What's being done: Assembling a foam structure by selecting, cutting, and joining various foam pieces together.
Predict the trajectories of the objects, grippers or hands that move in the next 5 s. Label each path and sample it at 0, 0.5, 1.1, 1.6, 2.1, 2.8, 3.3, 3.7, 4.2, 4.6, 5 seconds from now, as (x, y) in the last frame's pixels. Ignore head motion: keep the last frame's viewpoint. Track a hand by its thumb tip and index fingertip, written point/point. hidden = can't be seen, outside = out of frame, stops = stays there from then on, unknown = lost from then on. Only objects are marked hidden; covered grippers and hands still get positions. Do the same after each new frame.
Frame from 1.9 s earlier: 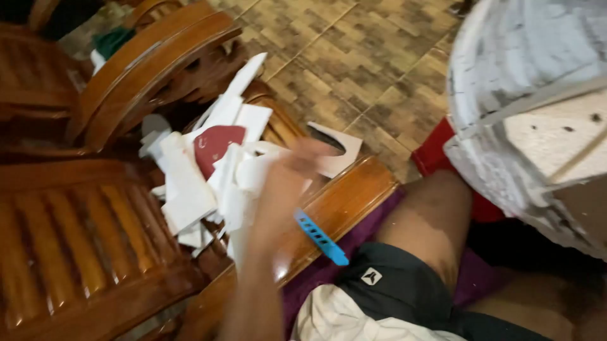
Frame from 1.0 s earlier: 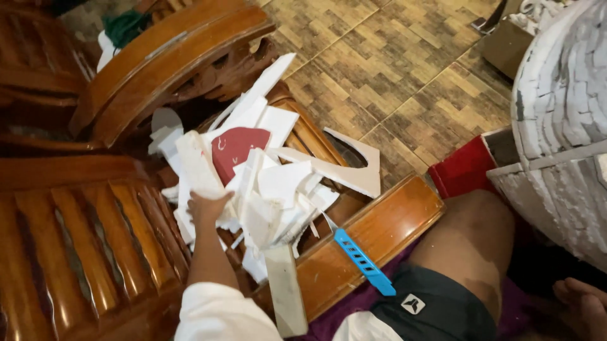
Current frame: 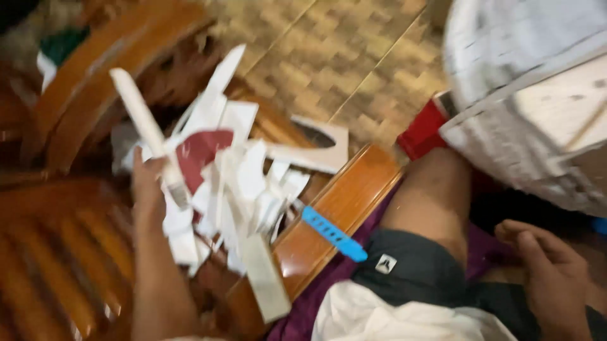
white foam board piece with dark specks: (144, 123) (301, 173) outside outside outside outside outside outside outside outside outside
right hand: (522, 237)/(509, 228) outside outside outside outside outside outside outside outside outside outside

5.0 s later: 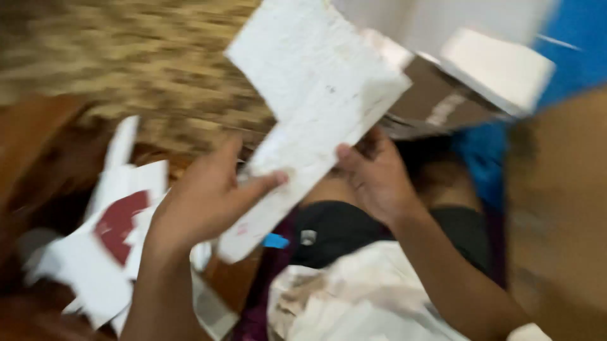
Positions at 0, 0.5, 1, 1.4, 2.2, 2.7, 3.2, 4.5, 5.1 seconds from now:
white foam board piece with dark specks: (318, 76) (141, 122) (211, 102) (215, 91) (221, 87) (200, 72) (198, 69) (211, 107) (228, 106)
blue utility knife: (271, 240) (241, 240) (208, 154) (207, 141) (203, 131) (207, 138) hidden (252, 193) (262, 191)
left hand: (279, 185)/(254, 157) (141, 196)/(114, 181) (194, 166)/(177, 156) (192, 156)/(179, 149) (193, 151)/(179, 144) (172, 140)/(167, 129) (161, 135)/(158, 122) (214, 197)/(181, 168) (188, 203)/(158, 196)
right hand: (346, 156)/(347, 127) (248, 253)/(251, 233) (233, 177)/(218, 140) (236, 167)/(216, 126) (238, 166)/(216, 123) (247, 173)/(216, 130) (253, 182)/(221, 139) (245, 132)/(235, 164) (259, 122)/(237, 149)

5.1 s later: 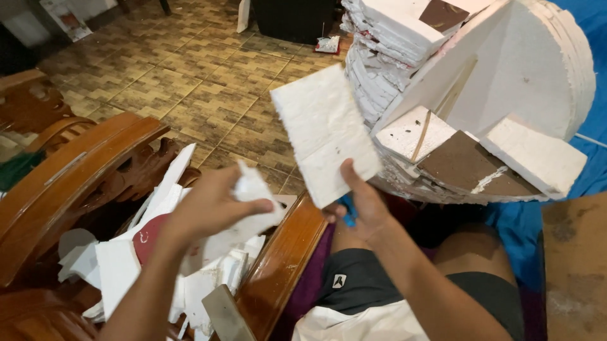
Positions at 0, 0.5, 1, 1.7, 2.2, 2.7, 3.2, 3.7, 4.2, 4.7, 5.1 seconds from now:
white foam board piece with dark specks: (325, 134) (309, 150) (431, 181) (512, 168) (521, 169) (519, 170) (518, 175) (511, 177) (506, 172) (512, 171) (515, 170)
blue utility knife: (348, 208) (341, 214) (435, 213) (569, 212) (568, 212) (573, 216) outside outside (582, 187) (549, 194) (548, 193)
white foam strip with red mark: (242, 216) (199, 244) hidden hidden hidden hidden hidden hidden hidden hidden hidden
left hand: (275, 209)/(246, 199) (200, 234)/(176, 230) (376, 175)/(375, 157) (469, 148)/(456, 146) (492, 151)/(484, 135) (498, 161)/(484, 139) (485, 162)/(492, 151) (481, 170)/(469, 140) (477, 165)/(463, 141) (480, 164)/(501, 162) (486, 174)/(498, 162)
right hand: (349, 151)/(322, 171) (321, 181)/(322, 186) (447, 212)/(449, 206) (506, 210)/(546, 192) (512, 207)/(538, 196) (513, 209)/(547, 199) outside outside (586, 196)/(553, 170) (556, 203)/(522, 183) (553, 200)/(519, 181)

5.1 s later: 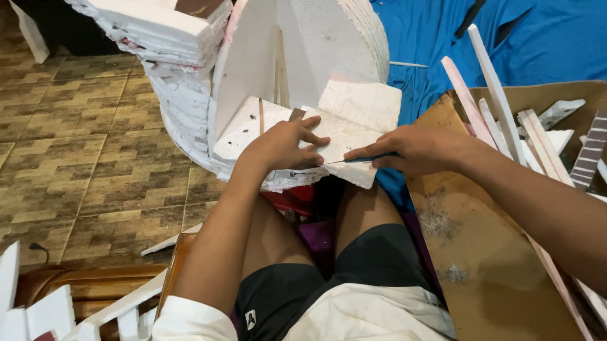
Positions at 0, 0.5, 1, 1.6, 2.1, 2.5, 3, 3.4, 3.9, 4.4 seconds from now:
blue utility knife: (372, 157) (374, 157) (375, 156) (373, 163) (379, 163) (384, 161) (388, 160) (385, 162) (391, 159) (400, 154)
right hand: (377, 162)/(348, 155) (376, 159)/(344, 156) (390, 169)/(343, 161) (388, 174)/(343, 166) (391, 173)/(350, 168) (404, 172)/(353, 169) (415, 164)/(368, 166) (412, 160)/(377, 158) (426, 149)/(389, 153) (431, 146)/(398, 152)

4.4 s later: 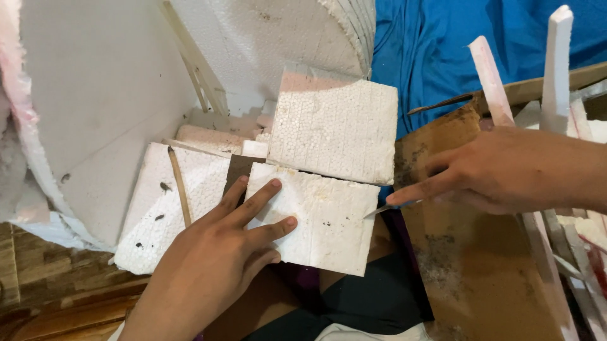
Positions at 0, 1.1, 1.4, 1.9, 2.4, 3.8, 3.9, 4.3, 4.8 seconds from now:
white foam board piece with dark specks: (311, 218) (313, 214) (308, 217) (310, 240) (323, 330) (354, 293) (345, 336) outside outside
blue utility knife: (398, 205) (435, 186) (483, 161) (404, 260) (478, 331) (497, 254) (489, 287) outside outside
left hand: (276, 259)/(289, 231) (277, 256)/(292, 228) (282, 271)/(291, 225) (259, 265)/(233, 204) outside/(249, 288) outside/(193, 322) outside/(199, 324) outside/(305, 339) outside
right hand: (445, 195)/(394, 199) (499, 183)/(433, 176) (454, 194)/(447, 166) (362, 248)/(387, 237) outside/(425, 298) (432, 296)/(424, 245) (411, 334)/(423, 280) outside/(381, 336) outside

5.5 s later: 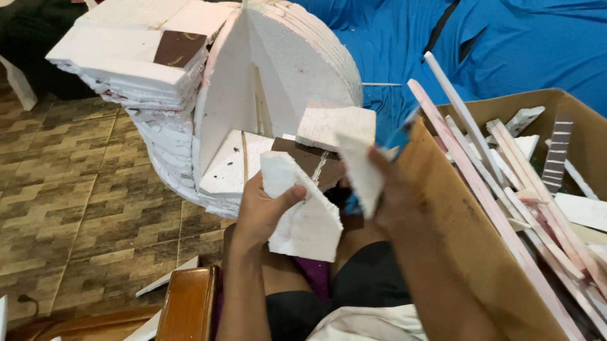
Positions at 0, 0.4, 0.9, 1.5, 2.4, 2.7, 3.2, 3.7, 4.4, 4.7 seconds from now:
white foam board piece with dark specks: (300, 210) (270, 218) outside outside (322, 165) (320, 165) (317, 164) (327, 159) (320, 171) (316, 167)
blue utility knife: (391, 152) (388, 158) (176, 293) (205, 294) (353, 198) (351, 196) (365, 204) (371, 209) (383, 159) (364, 158)
triangular white foam piece: (360, 172) (355, 176) (160, 325) hidden hidden hidden hidden hidden hidden hidden
left hand: (308, 192)/(295, 181) (272, 195)/(252, 191) outside outside (315, 196)/(307, 150) (316, 191)/(306, 158) (313, 190)/(304, 158) (320, 179)/(309, 153) (306, 212)/(312, 164) (300, 211)/(309, 163)
right hand: (376, 148)/(356, 153) (368, 149)/(359, 169) (159, 308)/(166, 305) (191, 325)/(182, 302) (340, 185)/(338, 190) (338, 184)/(334, 189) (349, 196)/(353, 194) (353, 199)/(356, 199) (382, 164)/(385, 148) (368, 163)/(367, 141)

